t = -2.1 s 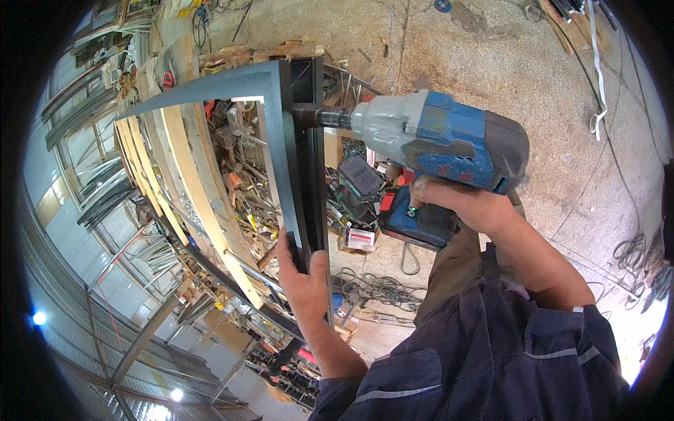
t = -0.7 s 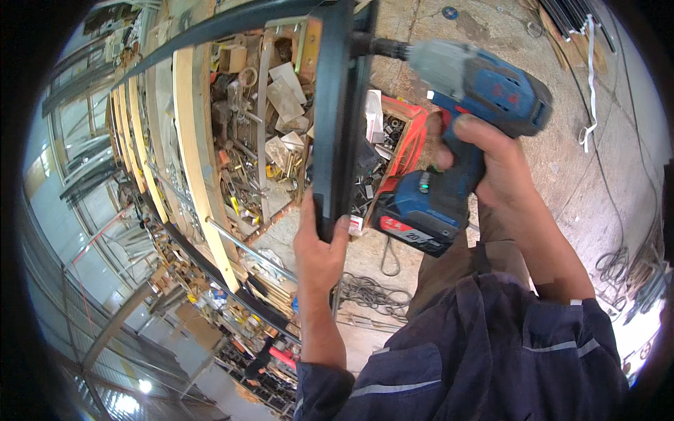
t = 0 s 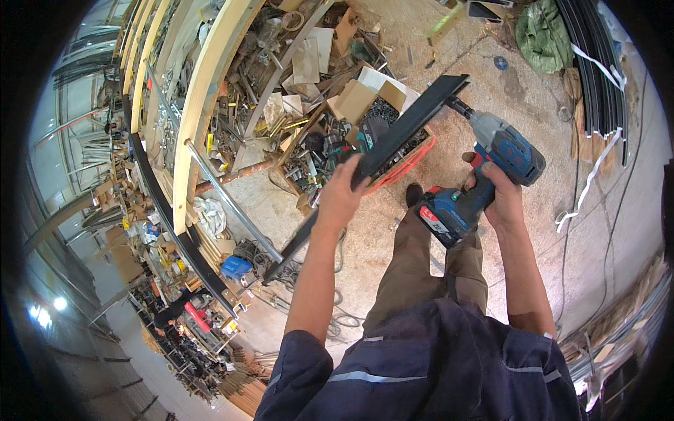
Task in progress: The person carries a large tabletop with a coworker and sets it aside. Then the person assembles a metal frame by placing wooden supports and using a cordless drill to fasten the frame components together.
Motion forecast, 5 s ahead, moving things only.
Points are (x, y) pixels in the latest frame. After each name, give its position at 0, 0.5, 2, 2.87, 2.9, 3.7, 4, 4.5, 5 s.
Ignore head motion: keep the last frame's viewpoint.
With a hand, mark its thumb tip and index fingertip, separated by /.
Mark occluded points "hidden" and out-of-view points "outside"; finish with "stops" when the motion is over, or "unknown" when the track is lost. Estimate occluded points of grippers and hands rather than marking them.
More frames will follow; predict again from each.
blue cordless impact wrench: (495, 163) (477, 144) (429, 214) (417, 217) (416, 215) (354, 204) (349, 201) (331, 176) (322, 178)
short black metal frame rail: (363, 171) (350, 139) (329, 140) stops
left hand: (367, 179)/(358, 155) (354, 142)/(345, 124) (364, 184)/(374, 192) (369, 227)/(370, 224) (383, 234)/(382, 230) (352, 235)/(343, 224) (351, 230)/(340, 220) (348, 199)/(332, 196) (352, 218)/(339, 210)
right hand: (485, 165)/(479, 151) (471, 140)/(458, 131) (434, 231)/(427, 214) (420, 229)/(417, 217) (416, 228)/(413, 216) (415, 239)/(416, 221) (440, 241)/(443, 226) (442, 235)/(447, 225) (453, 227)/(459, 217)

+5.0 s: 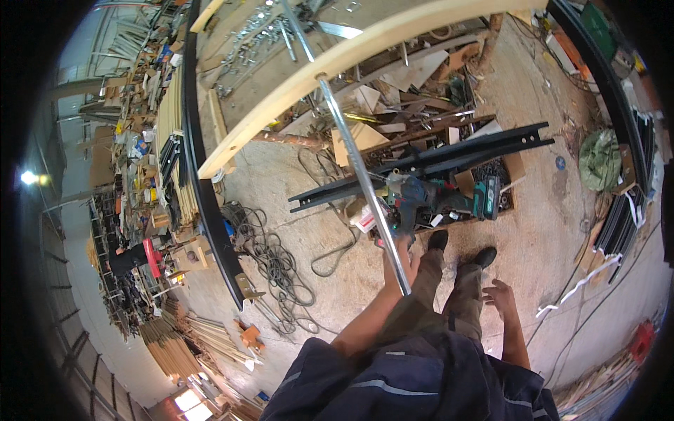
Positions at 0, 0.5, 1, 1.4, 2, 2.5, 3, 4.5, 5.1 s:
left hand: (419, 251)/(409, 238) (400, 295)/(396, 295) (413, 278)/(410, 277) (422, 280)/(417, 279) (472, 277)/(467, 274) (538, 233)/(532, 229) (612, 101)/(576, 67) unknown
right hand: (489, 289)/(492, 281) (508, 300)/(512, 291) (509, 322)/(516, 309) (509, 346)/(507, 341) (559, 318)/(557, 317) (592, 284)/(590, 274) (576, 315)/(574, 314) (624, 111)/(622, 111) (563, 11)/(566, 12)

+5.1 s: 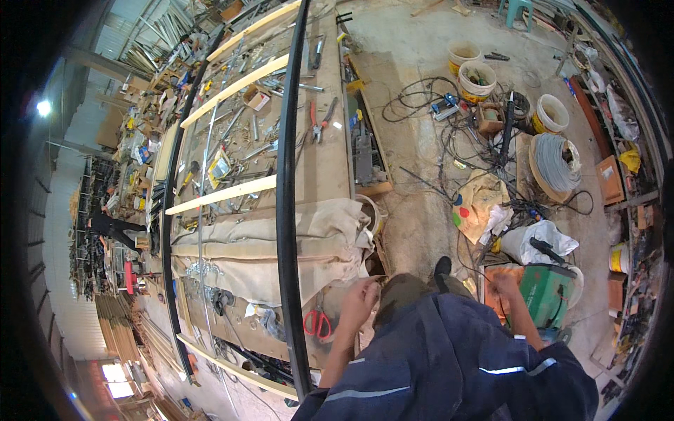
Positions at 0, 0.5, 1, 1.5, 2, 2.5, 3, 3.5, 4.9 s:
black caulking gun with white nozzle: (509, 126) (509, 126) (509, 126) (509, 126) (508, 124) (509, 87) (461, 21) outside outside
left hand: (375, 286)/(374, 281) (380, 151)/(379, 151) (322, 68)/(313, 63) (269, 72)/(246, 77) (270, 66)/(248, 80) (274, 84)/(251, 86) (305, 76)/(279, 70) outside outside
right hand: (489, 287)/(493, 288) (493, 229)/(492, 229) (485, 196)/(483, 198) (499, 161)/(501, 167) (506, 145)/(509, 148) (510, 116)/(515, 117) (476, 50)/(478, 48) outside outside

